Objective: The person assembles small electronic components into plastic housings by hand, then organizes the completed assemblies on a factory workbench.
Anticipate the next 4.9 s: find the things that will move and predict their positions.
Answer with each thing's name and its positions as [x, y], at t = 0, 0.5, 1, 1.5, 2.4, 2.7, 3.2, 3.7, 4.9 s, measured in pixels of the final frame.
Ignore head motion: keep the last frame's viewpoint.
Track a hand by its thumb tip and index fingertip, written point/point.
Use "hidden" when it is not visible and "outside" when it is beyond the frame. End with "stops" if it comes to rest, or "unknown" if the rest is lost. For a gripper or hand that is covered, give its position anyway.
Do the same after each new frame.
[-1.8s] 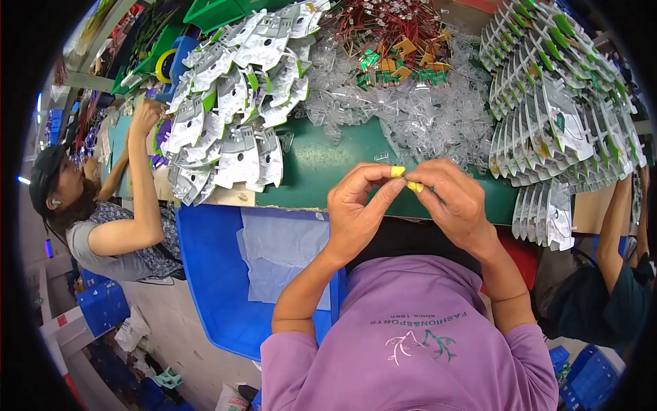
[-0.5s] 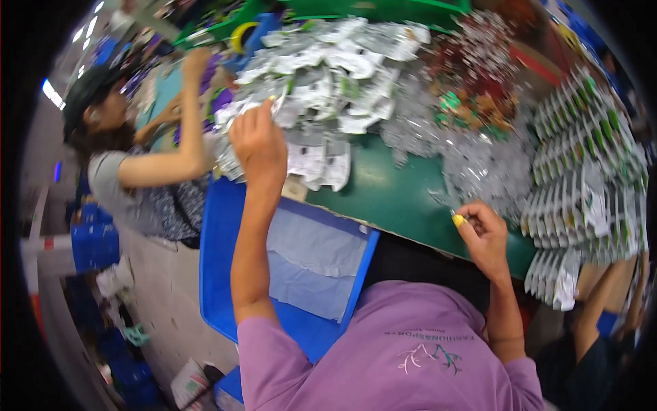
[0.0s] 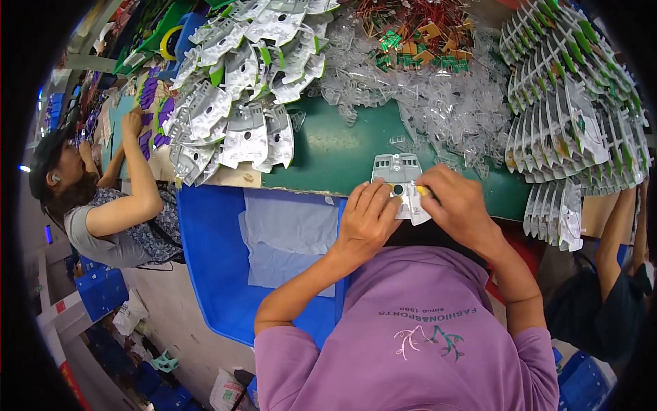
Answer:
white and grey plastic housing: [398, 186] [395, 190] [401, 194] [402, 194] [403, 196] [410, 195] [516, 220] [570, 221] [570, 221]
small circuit board with LED wires: [419, 189] [417, 187] [416, 185] [415, 184] [414, 212] [406, 211] [503, 233] [560, 227] hidden
clear plastic insert: hidden [377, 95] [390, 171] [398, 168] [401, 167] [406, 165] hidden hidden hidden
left hand: [396, 218]/[398, 198] [373, 114]/[380, 100] [377, 196]/[388, 183] [391, 195]/[394, 178] [390, 191]/[411, 158] [392, 188]/[411, 156] [482, 371]/[475, 365] unknown
right hand: [424, 194]/[426, 186] [420, 197]/[413, 189] [421, 197]/[410, 183] [420, 189]/[422, 182] [423, 226]/[417, 216] [448, 215]/[448, 206] [533, 243]/[538, 238] [574, 241]/[580, 238] [516, 94]/[514, 73]

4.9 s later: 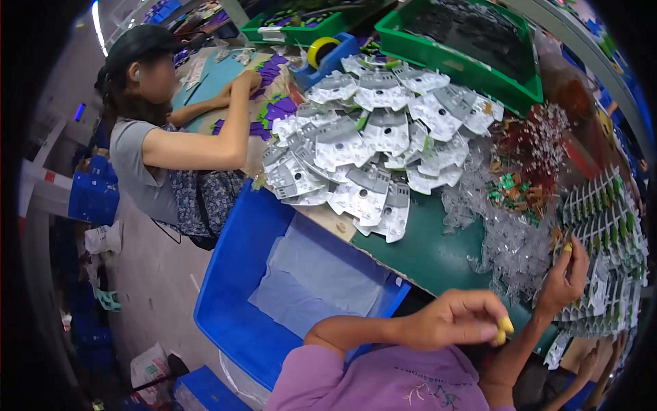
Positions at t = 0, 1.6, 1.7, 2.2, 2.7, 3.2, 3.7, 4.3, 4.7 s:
white and grey plastic housing: hidden hidden hidden hidden [371, 64] [369, 78] [381, 113] [458, 289] [460, 293]
small circuit board with LED wires: hidden [466, 240] [467, 234] [484, 242] [479, 248] [473, 255] [475, 273] [476, 289] hidden
left hand: [486, 334]/[503, 328] [455, 225]/[465, 212] [456, 214]/[465, 197] [343, 71]/[360, 56] [355, 68]/[359, 66] [336, 88]/[339, 84] [365, 138]/[368, 108] [428, 307]/[441, 289] [448, 304]/[457, 286]
right hand: [564, 248]/[569, 232] [464, 238]/[463, 231] [466, 231]/[467, 226] [487, 238]/[487, 234] [482, 245]/[483, 241] [476, 256]/[476, 253] [478, 278]/[478, 275] [478, 295]/[483, 287] [466, 307]/[468, 297]

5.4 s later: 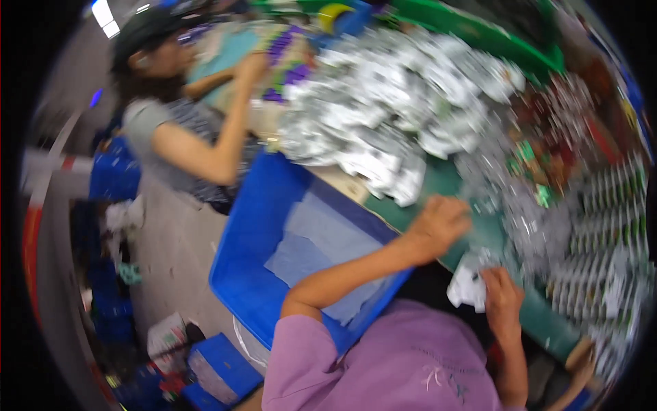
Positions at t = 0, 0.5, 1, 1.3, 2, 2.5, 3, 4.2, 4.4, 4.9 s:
small circuit board with LED wires: hidden hidden hidden hidden [479, 288] [464, 286] [474, 300] hidden hidden hidden
clear plastic insert: [469, 214] [475, 255] [475, 255] [483, 255] hidden hidden hidden hidden hidden hidden
left hand: [457, 233]/[461, 225] [453, 268]/[469, 260] [459, 274]/[472, 266] [465, 272]/[490, 255] [466, 270]/[497, 247] [465, 261]/[493, 243] [465, 255]/[484, 246] [450, 254]/[459, 247] [428, 247]/[439, 239] [365, 90]/[343, 62]
right hand: [491, 286]/[483, 272] [485, 284]/[482, 269] [488, 282]/[493, 273] [484, 293]/[490, 280] [480, 300]/[481, 291] [474, 307]/[478, 296] [495, 312]/[506, 305] [558, 313]/[569, 305] [402, 72]/[404, 63] [359, 49]/[362, 40]

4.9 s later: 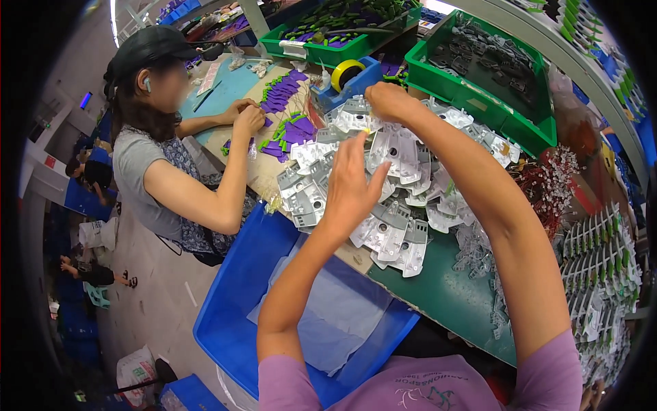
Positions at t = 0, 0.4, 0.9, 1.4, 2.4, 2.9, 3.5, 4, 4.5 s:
white and grey plastic housing: hidden [457, 137] [464, 253] [453, 325] [459, 314] [461, 316] [476, 320] stops
small circuit board with LED wires: hidden hidden hidden hidden [514, 285] [558, 242] [502, 322] [491, 315] [473, 337]
left hand: [382, 165]/[365, 134] [394, 166]/[383, 143] [449, 267]/[444, 236] [448, 310]/[447, 310] [453, 299]/[458, 274] [457, 302]/[461, 273] [488, 298]/[493, 285] [486, 315]/[492, 305] [469, 337]/[475, 325]
right hand: [370, 112]/[373, 101] [470, 120]/[468, 113] [481, 236]/[481, 226] [490, 304]/[492, 292] [523, 270]/[516, 264] [561, 241]/[553, 234] [509, 329]/[501, 328] [492, 323]/[491, 314] [477, 341]/[477, 336]

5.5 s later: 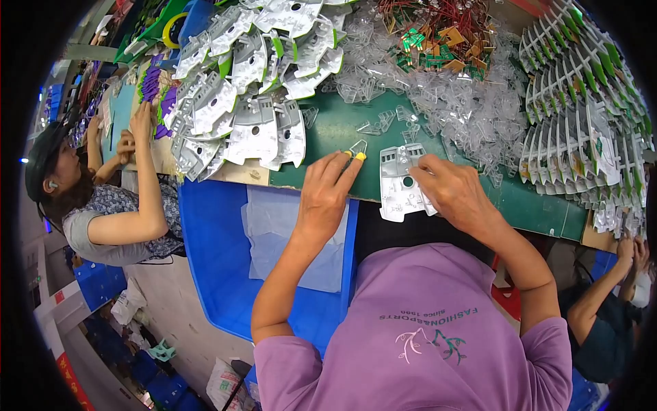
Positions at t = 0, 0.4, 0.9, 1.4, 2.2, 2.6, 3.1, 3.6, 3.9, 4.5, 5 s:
white and grey plastic housing: [407, 182] [410, 188] [411, 187] [411, 187] [413, 187] [413, 187] [409, 188] [431, 204] [578, 232] hidden hidden
small circuit board with LED wires: hidden hidden hidden hidden [435, 226] [420, 232] [402, 204] [427, 226] [566, 242] hidden hidden
clear plastic insert: [357, 149] [406, 163] [406, 160] [411, 157] hidden hidden hidden hidden hidden hidden hidden
left hand: [344, 180]/[357, 157] [387, 185]/[401, 170] [396, 186]/[403, 173] [399, 183]/[421, 147] [401, 183]/[421, 146] [399, 183]/[421, 144] [397, 180]/[416, 143] [386, 177]/[401, 148] [416, 191]/[428, 174] [427, 213]/[437, 200] [474, 187]/[484, 172]
right hand: [428, 185]/[420, 173] [432, 188]/[418, 173] [428, 178]/[428, 169] [437, 194]/[433, 181] [442, 218]/[435, 209] [438, 225]/[435, 220] [425, 223]/[422, 209] [467, 219]/[471, 210] [583, 259]/[589, 254] [604, 223]/[609, 219] [474, 73]/[474, 62]

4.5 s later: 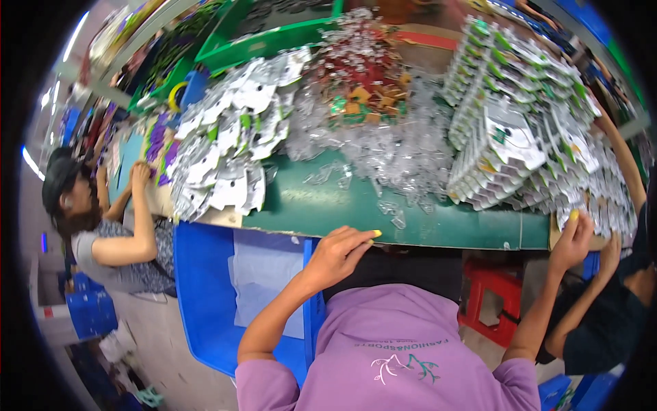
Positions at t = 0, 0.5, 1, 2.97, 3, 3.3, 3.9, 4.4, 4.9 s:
white and grey plastic housing: hidden hidden hidden [204, 163] [202, 159] [332, 229] [352, 236] stops
small circuit board with LED wires: hidden [383, 117] [371, 164] [367, 214] [372, 211] [397, 214] hidden hidden hidden
clear plastic insert: hidden hidden hidden hidden hidden hidden [317, 178] [316, 177] [305, 209]
left hand: [366, 244]/[373, 232] [409, 217]/[414, 201] [362, 195]/[364, 184] [214, 169]/[213, 163] [215, 172]/[215, 166] [330, 253]/[335, 246] [358, 263]/[351, 244] [317, 188]/[315, 174] [306, 218]/[307, 209]
right hand: [565, 214]/[570, 208] [393, 121]/[393, 111] [380, 151]/[373, 151] [365, 211]/[364, 207] [371, 210]/[370, 207] [404, 217]/[401, 211] [367, 242]/[360, 230] [376, 239]/[358, 227] [373, 237]/[362, 229]

